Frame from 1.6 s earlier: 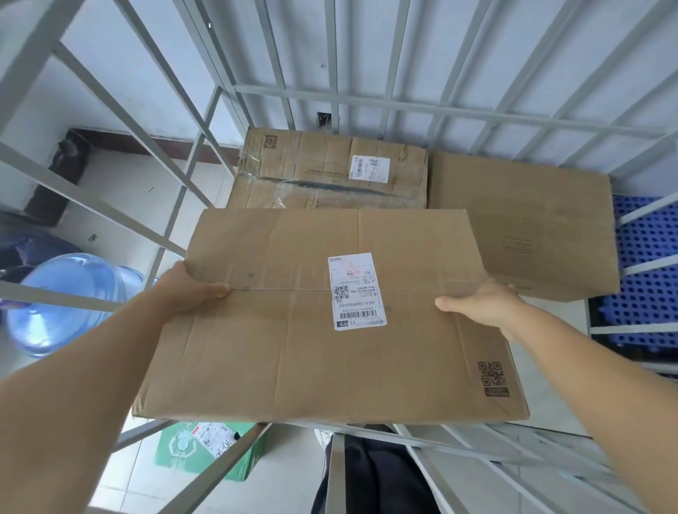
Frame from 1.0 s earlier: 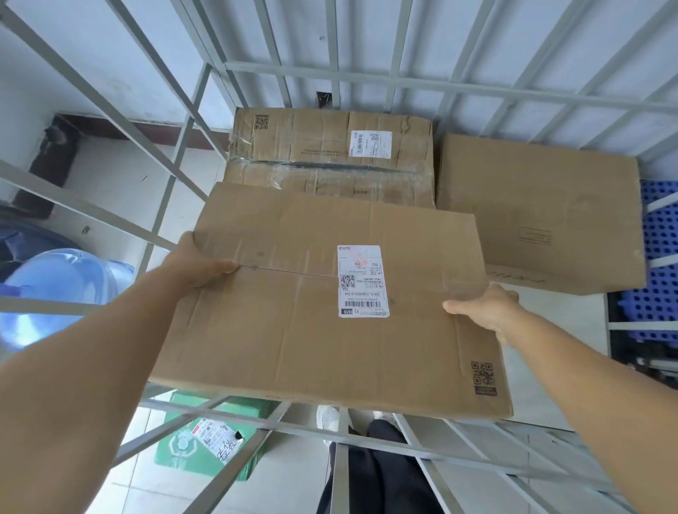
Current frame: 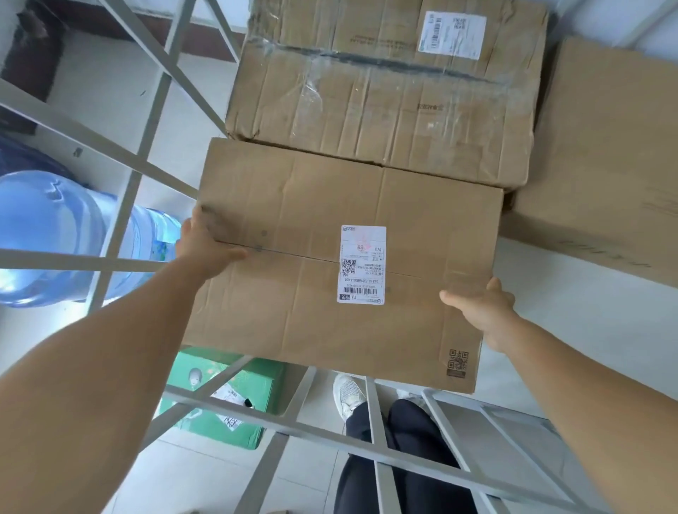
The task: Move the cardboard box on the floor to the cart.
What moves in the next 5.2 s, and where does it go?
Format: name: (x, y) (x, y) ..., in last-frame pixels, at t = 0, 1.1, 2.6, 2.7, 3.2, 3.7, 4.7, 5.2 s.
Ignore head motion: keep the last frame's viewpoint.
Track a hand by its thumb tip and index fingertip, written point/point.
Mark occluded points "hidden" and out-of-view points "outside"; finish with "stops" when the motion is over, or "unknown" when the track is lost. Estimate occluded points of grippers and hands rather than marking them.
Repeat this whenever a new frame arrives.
plain cardboard box with white label and QR code: (344, 263) (337, 297) stops
left hand: (246, 252)/(204, 210) (291, 251)/(247, 138) unknown
right hand: (440, 289)/(494, 277) (433, 274)/(482, 156) unknown

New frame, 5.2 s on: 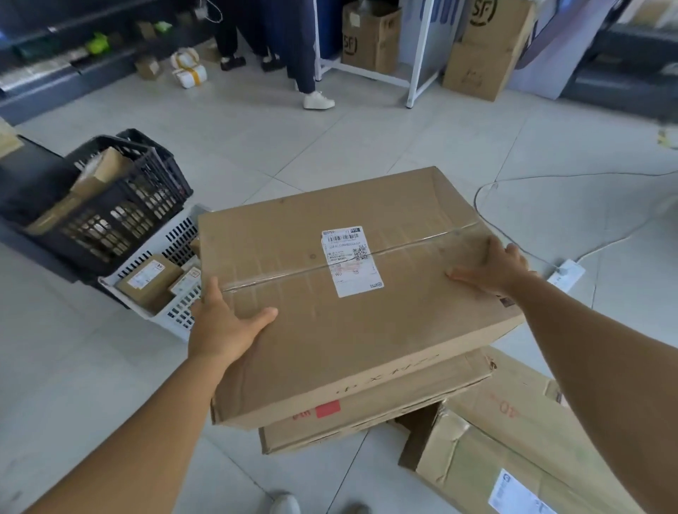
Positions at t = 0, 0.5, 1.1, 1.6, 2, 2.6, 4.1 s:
taped cardboard box marked 中关村Z2: (355, 291) (368, 294) (465, 278) outside hidden hidden hidden
left hand: (275, 309)/(210, 273) (278, 302)/(205, 270) (349, 256)/(294, 197) (479, 291)/(443, 190) outside unknown
right hand: (446, 270)/(491, 239) (462, 276)/(520, 253) (604, 320)/outside outside unknown

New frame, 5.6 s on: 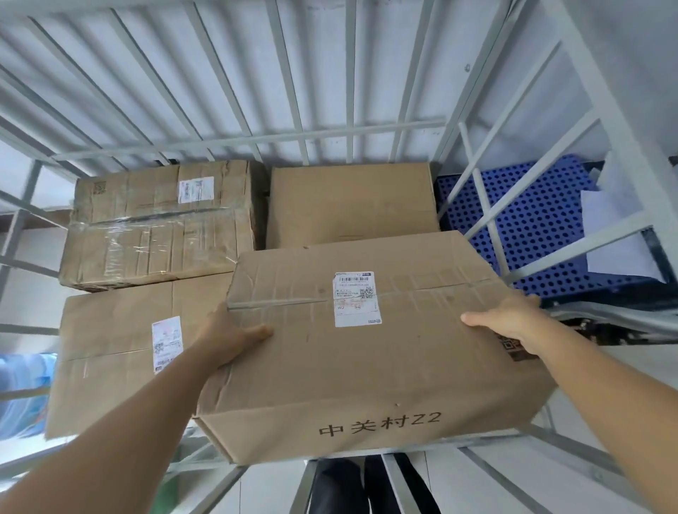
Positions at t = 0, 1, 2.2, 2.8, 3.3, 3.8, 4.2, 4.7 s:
taped cardboard box marked 中关村Z2: (366, 334) (358, 331) (368, 350) (368, 350) (368, 350) (368, 350) (368, 350) hidden
left hand: (273, 328)/(237, 310) (291, 353)/(254, 318) (318, 348)/(299, 308) (286, 373)/(250, 311) outside unknown
right hand: (455, 316)/(513, 296) (431, 350)/(472, 327) (406, 353)/(417, 305) (367, 364)/(371, 284) outside/(137, 427) unknown

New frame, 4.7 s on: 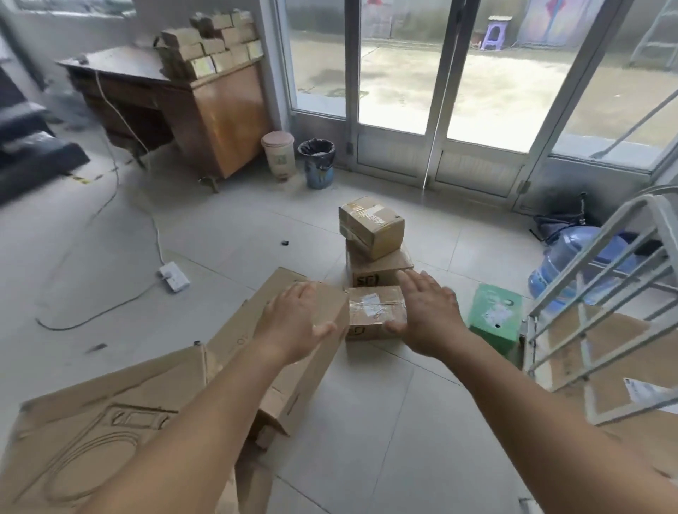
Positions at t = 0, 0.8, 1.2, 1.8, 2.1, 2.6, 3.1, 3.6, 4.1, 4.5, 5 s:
induction cooker box with red stripe: (106, 435) (106, 435) (106, 435) (64, 502) (79, 498) (85, 467) (53, 377) (110, 277) (316, 184) (489, 153) (677, 139)
left hand: (337, 317)/(315, 275) (168, 387)/(114, 384) outside outside outside outside (34, 487)/outside (60, 337)/outside (241, 215)/(200, 198) (397, 159)/(363, 135) (572, 120)/(548, 93)
right hand: (383, 315)/(399, 264) (221, 338)/(222, 298) (162, 394)/(152, 351) (162, 407)/(147, 365) (163, 402)/(155, 363) (180, 388)/(184, 352) (186, 317)/(202, 280) (256, 247)/(290, 217) (415, 191)/(463, 170) (590, 168)/(659, 146) outside

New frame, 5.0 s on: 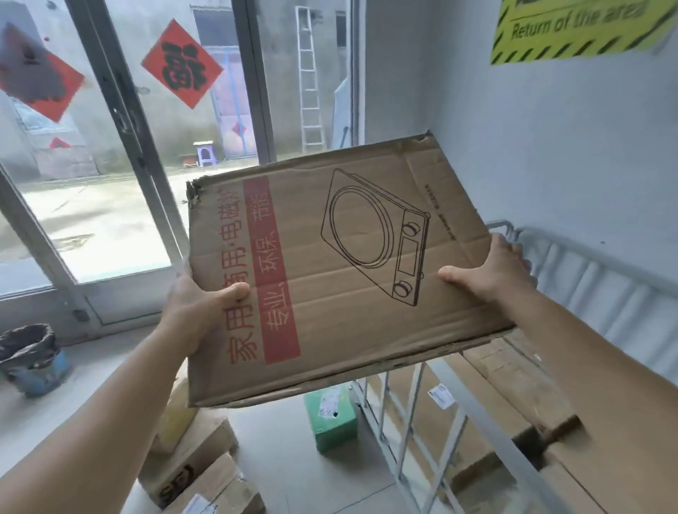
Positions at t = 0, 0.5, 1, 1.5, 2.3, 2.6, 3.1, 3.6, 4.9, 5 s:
induction cooker box with red stripe: (334, 270) (484, 250) (560, 277) (545, 314) (518, 321) (517, 326) (514, 326) (517, 324) (520, 293) (520, 293)
left hand: (250, 285)/(217, 265) (402, 237)/(372, 215) (494, 248)/(468, 227) (491, 285)/(474, 273) (483, 299)/(479, 283) (482, 307)/(483, 293) (474, 347)/(502, 330) (474, 343)/(506, 331) (410, 280)/(397, 256) (388, 281)/(372, 257)
right hand: (436, 269)/(492, 235) (609, 291)/outside (665, 326)/outside (620, 352)/outside (555, 362)/(597, 384) (539, 367)/(592, 390) (508, 371)/(555, 367) (506, 370)/(537, 354) (435, 289)/(444, 261) (412, 286)/(419, 257)

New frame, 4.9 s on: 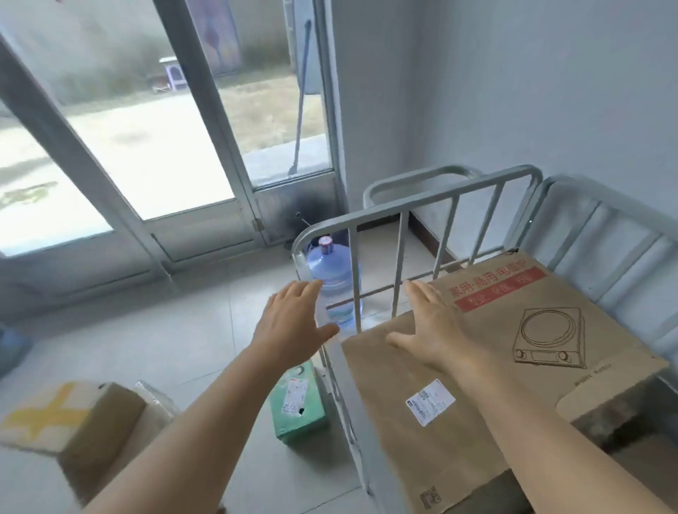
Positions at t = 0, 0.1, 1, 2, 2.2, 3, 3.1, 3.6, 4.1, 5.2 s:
left hand: (340, 319)/(322, 270) (294, 331)/(272, 281) outside outside outside outside unknown
right hand: (383, 330)/(406, 272) (339, 336)/(358, 273) outside outside outside outside outside outside outside outside

